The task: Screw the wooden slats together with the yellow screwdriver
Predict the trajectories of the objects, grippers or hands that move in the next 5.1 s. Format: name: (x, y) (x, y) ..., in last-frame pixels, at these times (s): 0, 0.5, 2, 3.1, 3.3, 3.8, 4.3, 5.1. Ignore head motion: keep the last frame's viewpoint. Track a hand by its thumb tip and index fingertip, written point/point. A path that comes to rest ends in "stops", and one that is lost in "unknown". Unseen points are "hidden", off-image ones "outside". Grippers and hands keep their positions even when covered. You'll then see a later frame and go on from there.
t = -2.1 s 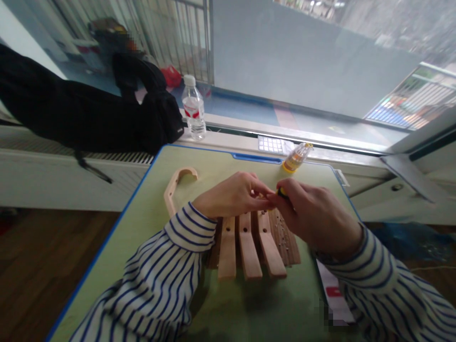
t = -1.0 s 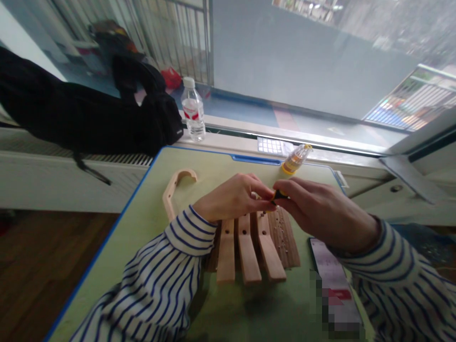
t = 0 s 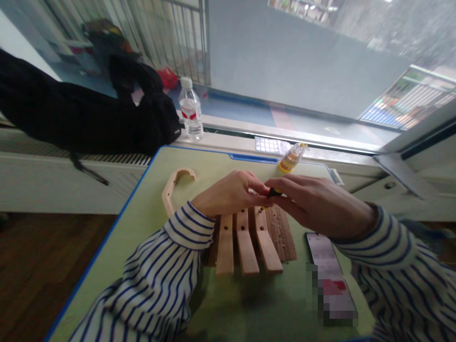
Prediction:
yellow and black screwdriver: (274, 193) (273, 193) (276, 193) (273, 192) (273, 192) (275, 192) (264, 203) (267, 199)
left hand: (275, 203)/(272, 205) (275, 203)/(273, 205) (277, 204)/(273, 207) (274, 202)/(271, 204) (274, 203)/(271, 204) (272, 204)/(272, 198) (253, 197)/(260, 198) (252, 196)/(258, 196)
right hand: (278, 203)/(271, 193) (271, 201)/(274, 196) (276, 199)/(276, 195) (273, 200)/(269, 191) (272, 200)/(270, 194) (271, 195)/(274, 193) (267, 199)/(270, 199) (271, 202)/(272, 201)

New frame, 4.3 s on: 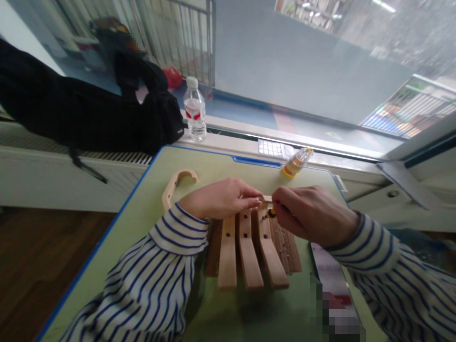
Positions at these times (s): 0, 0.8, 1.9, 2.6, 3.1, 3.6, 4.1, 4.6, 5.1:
yellow and black screwdriver: (273, 212) (276, 208) (272, 206) (276, 201) (269, 206) (271, 207) (277, 206) (265, 208) (267, 209)
right hand: (276, 208)/(279, 208) (280, 212)/(280, 210) (275, 196)/(282, 201) (278, 207)/(285, 206) (272, 201)/(277, 202) (275, 200)/(279, 201) (278, 208)/(280, 205) (269, 208)/(271, 207) (270, 199)/(276, 202)

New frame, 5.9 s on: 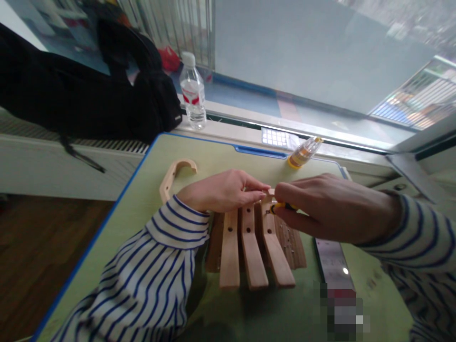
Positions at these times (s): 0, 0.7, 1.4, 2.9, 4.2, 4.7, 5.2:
right hand: (283, 214)/(286, 212) (282, 200)/(289, 204) (288, 215)/(284, 212) (279, 205)/(283, 202) (282, 212)/(287, 214) (283, 208)/(291, 209) (282, 215)/(285, 212)

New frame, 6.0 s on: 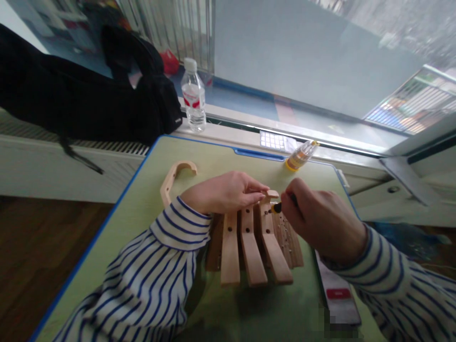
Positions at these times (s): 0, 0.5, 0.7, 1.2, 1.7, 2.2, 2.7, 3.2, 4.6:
yellow and black screwdriver: (279, 206) (292, 199) (292, 198) (287, 195) (290, 193) (284, 198) (288, 197) (292, 196) hidden
left hand: (264, 197)/(273, 192) (290, 212)/(282, 211) (291, 213)/(285, 211) (283, 208)/(284, 210) (289, 208)/(284, 208) (287, 209)/(284, 211) (282, 207)/(281, 213) (288, 205)/(284, 210) (289, 206)/(285, 208)
right hand: (284, 199)/(292, 203) (286, 205)/(290, 200) (291, 208)/(295, 203) (283, 200)/(289, 200) (285, 198)/(293, 197) (285, 198)/(291, 199) (285, 195)/(292, 202) (285, 206)/(294, 199) (290, 195)/(297, 198)

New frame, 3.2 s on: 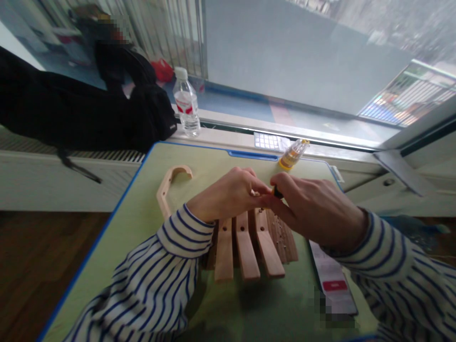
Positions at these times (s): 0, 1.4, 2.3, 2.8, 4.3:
right hand: (269, 202)/(279, 196) (274, 192)/(282, 195) (274, 201)/(277, 200) (279, 196)/(279, 193) (272, 196)/(275, 198)

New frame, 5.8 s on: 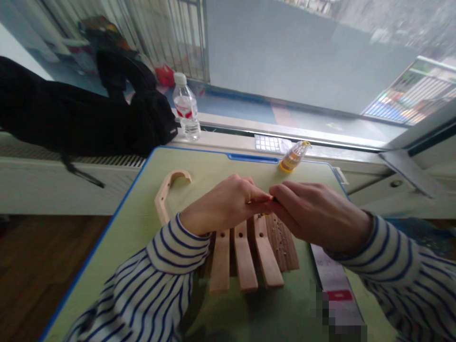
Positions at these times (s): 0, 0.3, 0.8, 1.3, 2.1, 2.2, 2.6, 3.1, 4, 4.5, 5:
yellow and black screwdriver: (271, 199) (268, 197) (267, 202) (265, 207) (353, 277) (337, 278) (315, 276) (315, 285) (307, 290) stops
small dark screw: hidden hidden hidden hidden hidden hidden (196, 243) (196, 243) (196, 243) (204, 261) (206, 258)
left hand: (273, 207)/(271, 213) (271, 205)/(267, 213) (270, 206)/(265, 215) (272, 210)/(263, 219) (254, 261)/(255, 227) (237, 284)/(238, 245) (225, 317)/(226, 279) (185, 321)/(181, 277) (136, 330)/(148, 288) (170, 282)/(178, 257) (163, 283)/(173, 274)
right hand: (273, 207)/(279, 208) (270, 203)/(276, 206) (270, 204)/(274, 207) (268, 207)/(272, 206) (361, 303)/(359, 281) (345, 305)/(343, 284) (322, 303)/(320, 287) (316, 308)/(318, 286) (211, 329)/(187, 298) (222, 306)/(200, 281) (208, 312)/(193, 285)

